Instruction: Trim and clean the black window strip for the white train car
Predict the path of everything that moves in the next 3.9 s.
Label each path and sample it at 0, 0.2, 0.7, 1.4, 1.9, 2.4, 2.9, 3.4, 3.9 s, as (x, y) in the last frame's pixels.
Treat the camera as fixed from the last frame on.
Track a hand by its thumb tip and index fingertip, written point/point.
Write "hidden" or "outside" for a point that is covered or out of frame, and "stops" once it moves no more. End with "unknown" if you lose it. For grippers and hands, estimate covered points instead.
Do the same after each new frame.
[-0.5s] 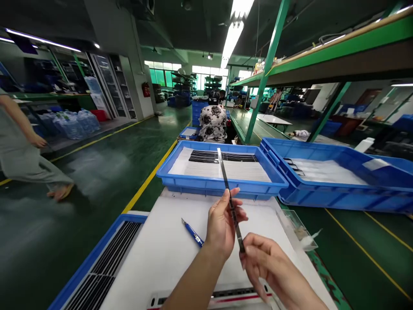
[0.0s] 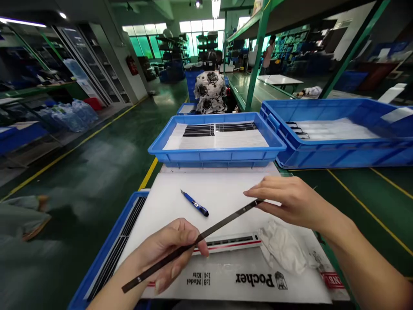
black window strip: (196, 241) (194, 243) (217, 237) (225, 239) (223, 240) (221, 241) (211, 244) (212, 244) (212, 240)
left hand: (197, 233)/(206, 256) (190, 229)/(203, 240) (202, 238)/(210, 232) (206, 244)/(212, 240) (204, 247)/(215, 239) (213, 250)/(219, 235) (266, 287)/(261, 244) (250, 278)/(248, 242) (223, 269)/(216, 233)
right hand: (254, 201)/(242, 197) (255, 219)/(245, 218) (250, 235)/(246, 234) (255, 229)/(252, 225) (253, 233)/(250, 228) (257, 237)/(254, 231) stops

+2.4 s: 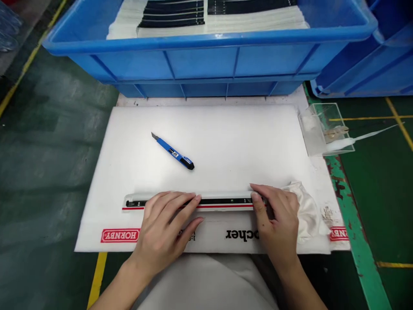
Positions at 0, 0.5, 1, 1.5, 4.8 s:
black window strip: (204, 202) (192, 202) (194, 201) (191, 202) (96, 249)
white train car with red stripe: (203, 206) (192, 203) (195, 202) (193, 203) (131, 244)
left hand: (192, 212)/(199, 199) (256, 251)/(260, 209) (238, 240)/(241, 205) (204, 234)/(193, 199) (13, 198)/(82, 181)
right hand: (254, 196)/(251, 189) (253, 198)/(253, 188) (253, 197)/(255, 189) (253, 196)/(253, 190) (145, 248)/(151, 238)

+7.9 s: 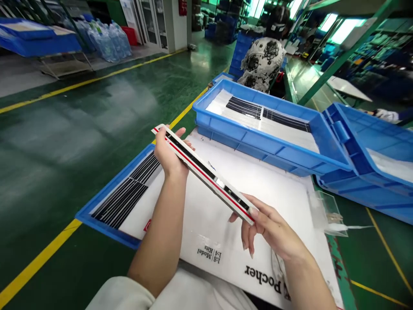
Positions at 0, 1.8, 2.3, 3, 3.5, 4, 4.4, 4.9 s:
black window strip: (206, 172) (209, 165) (207, 162) (224, 178) (253, 223) (283, 210) (319, 231) (360, 209)
white train car with red stripe: (203, 175) (187, 155) (184, 152) (220, 180) (248, 216) (196, 212) (195, 213) (203, 203)
left hand: (163, 126)/(169, 125) (196, 133)/(191, 130) (198, 132)/(191, 131) (190, 131)/(187, 122) (253, 158)/(256, 159) (192, 156)/(189, 145) (181, 159)/(176, 153) (301, 180)/(342, 211)

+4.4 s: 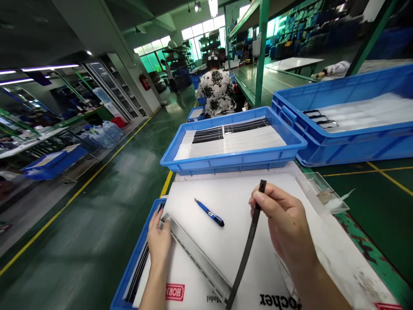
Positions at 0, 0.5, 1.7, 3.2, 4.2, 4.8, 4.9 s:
black window strip: (249, 245) (209, 238) (176, 300) (151, 269) (191, 252) (189, 274) (186, 278)
white train car with red stripe: (197, 258) (174, 256) (174, 256) (209, 248) (207, 244) (204, 251) (203, 252)
blue utility knife: (210, 213) (210, 213) (210, 213) (210, 213) (207, 219) (215, 233) (215, 234)
left hand: (168, 213)/(163, 209) (204, 217)/(233, 230) (193, 240)/(225, 264) (157, 258)/(167, 247) (195, 247)/(203, 241) (190, 274)/(200, 263) (187, 276)/(197, 262)
right hand: (256, 190)/(252, 203) (195, 187)/(189, 197) unknown

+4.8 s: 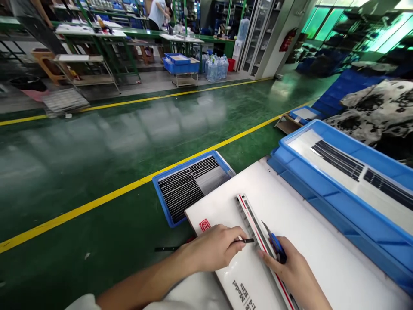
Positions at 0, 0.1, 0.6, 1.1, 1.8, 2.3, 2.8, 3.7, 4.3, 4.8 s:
black window strip: (237, 241) (235, 241) (223, 236) (223, 216) (265, 238) outside outside outside outside outside
white train car with red stripe: (265, 246) (263, 246) (268, 256) (281, 255) (364, 269) stops
blue utility knife: (276, 243) (276, 243) (275, 255) (278, 251) outside hidden hidden hidden hidden hidden
white cloth: outside outside outside outside outside outside outside (409, 285) (411, 308) outside
left hand: (243, 245)/(250, 246) (241, 244)/(248, 242) (237, 238)/(239, 236) (236, 218)/(232, 213) (273, 242)/(267, 240) outside unknown
right hand: (259, 248)/(267, 251) (263, 247)/(271, 252) (258, 260)/(262, 255) (264, 264)/(268, 260) outside outside outside unknown

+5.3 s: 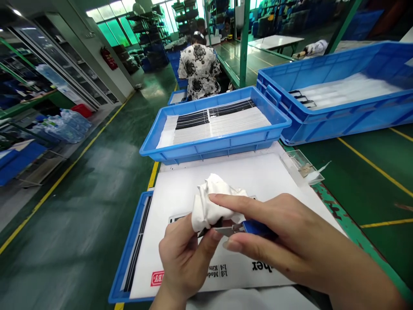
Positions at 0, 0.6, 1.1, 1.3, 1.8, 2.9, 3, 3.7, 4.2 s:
black window strip: (210, 227) (206, 235) (196, 237) (195, 239) (192, 242) (217, 253) (212, 250) (184, 246) (183, 249)
blue utility knife: (248, 228) (244, 235) (234, 236) (234, 237) (230, 241) (252, 250) (247, 248) (211, 249) (209, 253)
white cloth: (214, 201) (210, 207) (202, 209) (201, 210) (198, 213) (210, 224) (207, 221) (189, 220) (188, 220)
left hand: (222, 230)/(228, 217) (219, 236)/(222, 223) (211, 240)/(214, 226) (210, 240)/(212, 225) (206, 244)/(210, 230) (223, 254)/(227, 236) (219, 253)/(223, 238) (186, 250)/(190, 242) (186, 249)/(192, 244)
right hand: (224, 239)/(205, 204) (223, 245)/(202, 208) (215, 248)/(194, 216) (213, 247)/(193, 215) (209, 250)/(190, 219) (231, 272)/(208, 246) (226, 271)/(201, 237) (191, 263)/(175, 235) (187, 271)/(170, 237)

